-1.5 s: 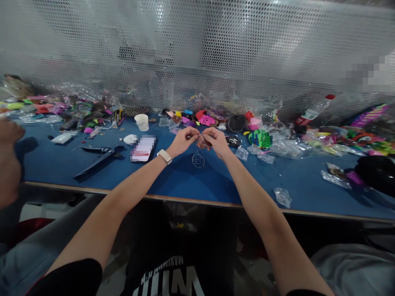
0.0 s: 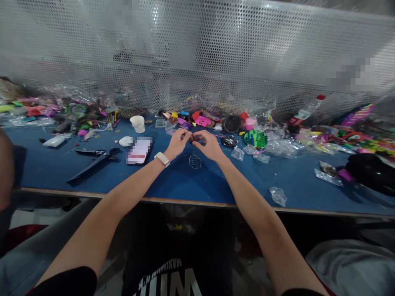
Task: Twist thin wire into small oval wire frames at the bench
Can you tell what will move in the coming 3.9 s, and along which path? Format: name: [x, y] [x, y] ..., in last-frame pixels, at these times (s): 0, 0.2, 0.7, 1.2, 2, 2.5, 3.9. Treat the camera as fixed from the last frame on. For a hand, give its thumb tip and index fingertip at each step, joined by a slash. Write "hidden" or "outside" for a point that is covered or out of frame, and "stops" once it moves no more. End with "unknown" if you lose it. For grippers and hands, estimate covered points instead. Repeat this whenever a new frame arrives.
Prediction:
small bundle of copper-brown wire: [196, 138] [196, 140] [196, 140] [208, 137] [203, 134] [202, 136] [199, 130]
left hand: [193, 131]/[190, 138] [194, 133]/[190, 140] [188, 128]/[184, 137] [182, 124]/[179, 131] [197, 136]/[198, 125] [196, 137]/[199, 126] [196, 143]/[197, 127]
right hand: [192, 143]/[193, 139] [197, 145]/[196, 140] [191, 145]/[195, 140] [206, 133]/[206, 133] [201, 136]/[200, 134] [199, 130]/[198, 134] [201, 132]/[202, 131]

